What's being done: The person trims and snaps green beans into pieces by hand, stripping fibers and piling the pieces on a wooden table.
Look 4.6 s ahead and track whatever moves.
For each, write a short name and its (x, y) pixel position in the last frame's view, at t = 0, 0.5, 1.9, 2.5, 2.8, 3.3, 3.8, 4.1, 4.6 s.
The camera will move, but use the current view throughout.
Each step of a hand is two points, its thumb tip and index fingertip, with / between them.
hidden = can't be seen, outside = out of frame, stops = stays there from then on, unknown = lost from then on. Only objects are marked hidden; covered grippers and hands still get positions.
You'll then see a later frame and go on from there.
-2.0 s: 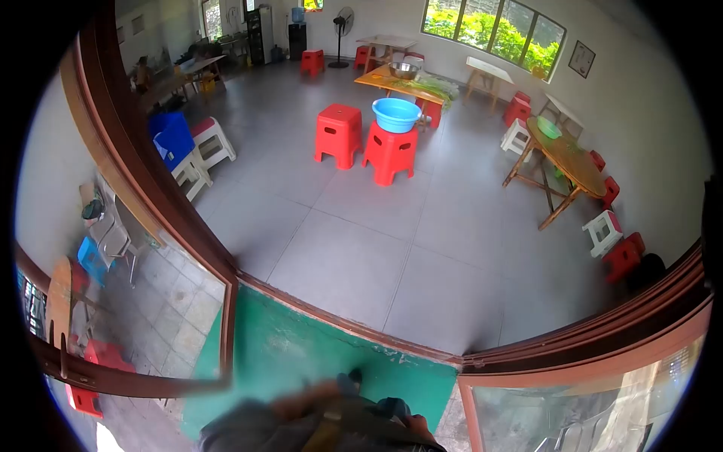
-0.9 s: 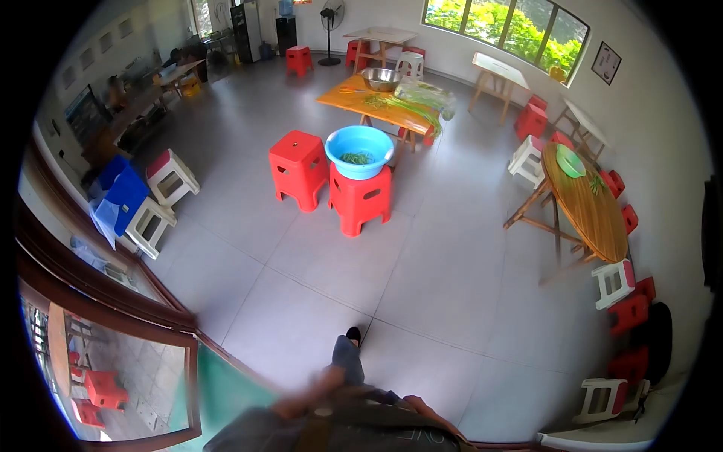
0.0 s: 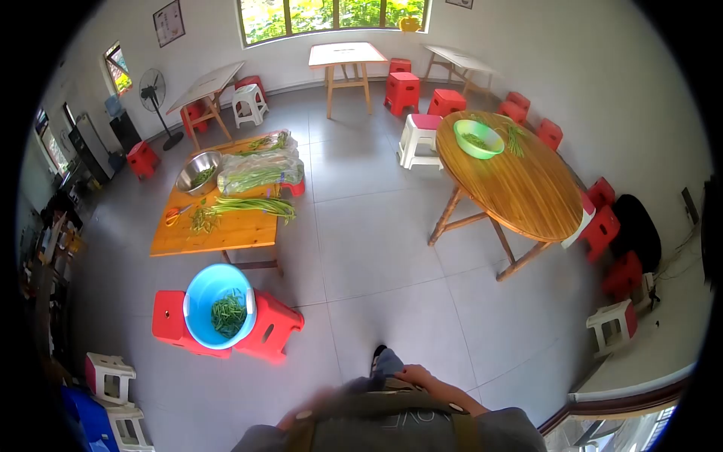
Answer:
left hand: (338, 388)/(331, 391) (344, 269)/(337, 277) (370, 129)/(366, 134) (413, 111)/(410, 112) (438, 114)/(436, 114) (456, 123)/(459, 127) (446, 130)/(456, 136) (446, 133)/(458, 137) (461, 141)/(457, 144)
right hand: (393, 376)/(402, 377) (397, 298)/(398, 300) (401, 136)/(403, 142) (424, 131)/(422, 137) (431, 134)/(427, 139) (446, 130)/(443, 137) (443, 135)/(440, 142) (439, 130)/(435, 136) (415, 141)/(412, 143)

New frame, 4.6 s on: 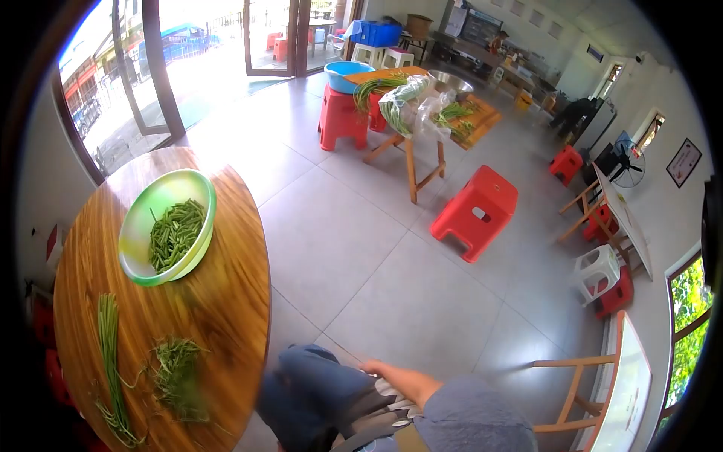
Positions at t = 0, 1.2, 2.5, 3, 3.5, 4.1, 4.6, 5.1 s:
left hand: (264, 425)/(275, 424) (227, 404)/(221, 407) (245, 412)/(241, 407) (270, 443)/(266, 448) outside (159, 397)/(168, 399) (150, 402)/(160, 405) (152, 402)/(161, 406)
right hand: (353, 365)/(360, 368) (336, 386)/(346, 390) (280, 404)/(285, 399) (292, 398)/(298, 391) (293, 389)/(298, 385) (284, 353)/(287, 347) (238, 345)/(241, 346) (236, 348)/(240, 347)

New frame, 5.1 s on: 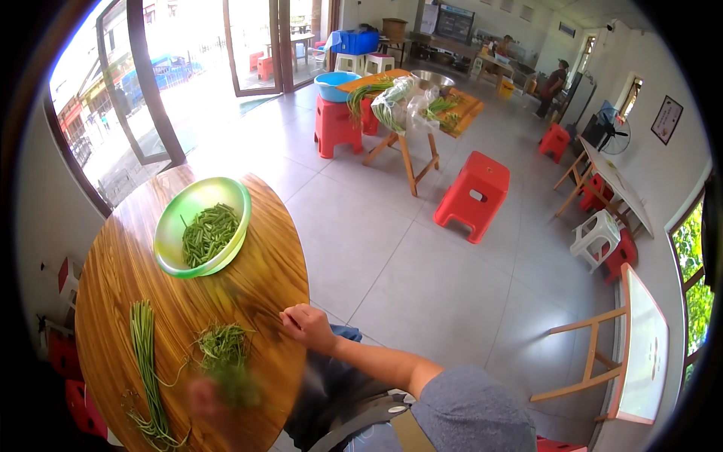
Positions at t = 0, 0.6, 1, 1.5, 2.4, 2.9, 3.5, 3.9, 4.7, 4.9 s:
single long green bean stalk: (166, 384) (166, 384) (166, 384) (166, 384) (166, 384) (166, 384) (166, 384) (166, 384) (187, 390) (192, 380)
left hand: (202, 382)/(212, 386) (202, 383)/(211, 387) (203, 383)/(212, 387) (204, 381)/(212, 385) (206, 380)/(215, 385) (206, 378)/(215, 383) (207, 378)/(214, 379) (209, 385)/(205, 381) (162, 376)/(158, 378) (166, 366)/(160, 368)
right hand: (285, 316)/(288, 315) (284, 315)/(288, 316) (284, 316)/(289, 316) (284, 315)/(290, 317) (286, 317)/(289, 318) (286, 318)/(290, 318) (284, 317)/(286, 317) (258, 338)/(252, 323) (207, 351)/(199, 347) (208, 347)/(203, 341)

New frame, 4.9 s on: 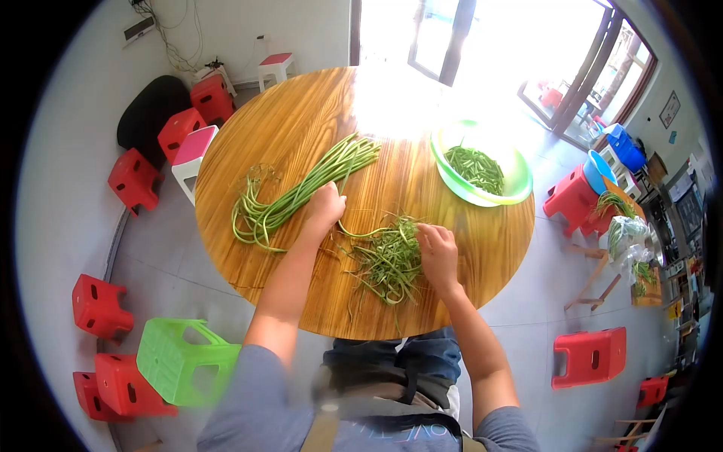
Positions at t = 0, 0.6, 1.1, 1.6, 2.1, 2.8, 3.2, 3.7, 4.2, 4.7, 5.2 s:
single long green bean stalk: (343, 229) (428, 228) (396, 219) (391, 216) (364, 223) (394, 224) (395, 235) (390, 221) (380, 215) (390, 211) (391, 217)
left hand: (343, 197)/(333, 192) (417, 250)/(413, 242) (396, 212)/(401, 219) (387, 206)/(393, 214) (353, 191)/(361, 193) (399, 213)/(410, 216) (403, 219)/(411, 225) (393, 212)/(401, 218) (384, 200)/(395, 206) (384, 200)/(393, 209) (391, 206)/(403, 212)
right hand: (421, 234)/(422, 226) (458, 197)/(454, 193) (400, 208)/(401, 204) (401, 212)/(401, 209) (432, 221)/(435, 219) (409, 203)/(404, 204) (415, 200)/(412, 201) (404, 206)/(406, 201) (414, 199)/(412, 191) (403, 211)/(397, 208) (459, 185)/(457, 177)

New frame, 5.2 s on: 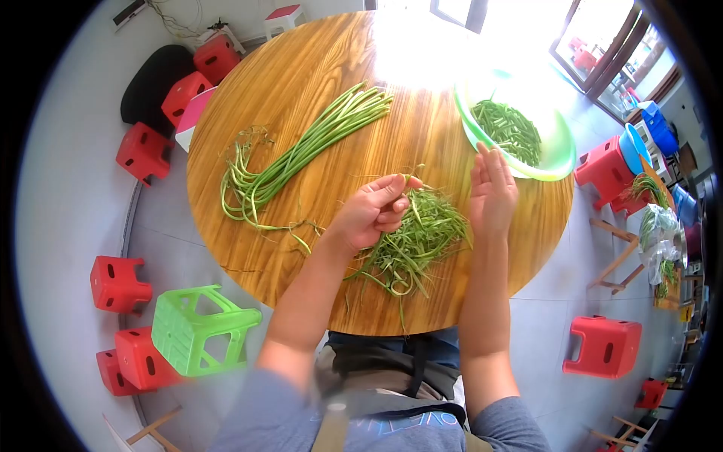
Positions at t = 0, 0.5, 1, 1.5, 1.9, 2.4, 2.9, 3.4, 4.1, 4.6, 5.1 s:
single long green bean stalk: (398, 194) (400, 194) (376, 183) (411, 193) (418, 191) (395, 191) (367, 170) (413, 186) (357, 170) (411, 195) (391, 194)
left hand: (398, 179)/(413, 187) (397, 182)/(410, 193) (373, 166)/(388, 162) (412, 191)/(424, 193) (412, 191)/(421, 202) (395, 183)/(400, 197) (367, 161)/(380, 166) (408, 191)/(419, 192) (351, 155)/(362, 147) (418, 195)/(428, 204) (396, 188)/(406, 200)
right hand: (490, 155)/(488, 143) (423, 177)/(422, 175) (406, 218)/(410, 220) (422, 179)/(418, 174) (430, 174)/(424, 172) (407, 192)/(406, 182) (411, 204)/(414, 198) (432, 173)/(429, 167) (410, 230)/(403, 223) (425, 176)/(424, 171) (402, 197)/(404, 188)

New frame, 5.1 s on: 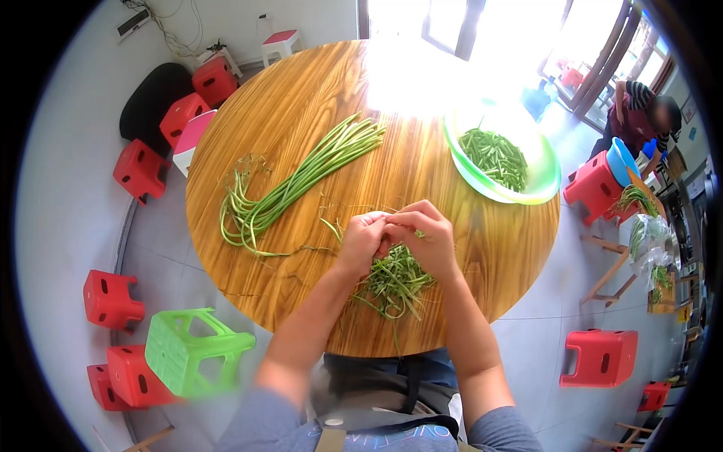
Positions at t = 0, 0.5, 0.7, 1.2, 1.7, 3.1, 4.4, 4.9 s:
single long green bean stalk: (384, 224) (392, 209) (378, 210) (406, 225) (404, 230) (367, 206) (411, 210) (406, 221)
left hand: (389, 218)/(398, 228) (380, 202)/(392, 208) (378, 202)/(393, 201) (404, 227)/(415, 232) (402, 223)/(411, 229) (363, 192)/(373, 184) (402, 218)/(409, 227) (403, 224)/(407, 239)
right hand: (395, 226)/(397, 217) (408, 223)/(413, 218) (432, 205)/(433, 202) (419, 203)/(413, 205) (413, 203)/(412, 204) (390, 241)/(398, 243) (437, 191)/(419, 193) (416, 203)/(412, 200)

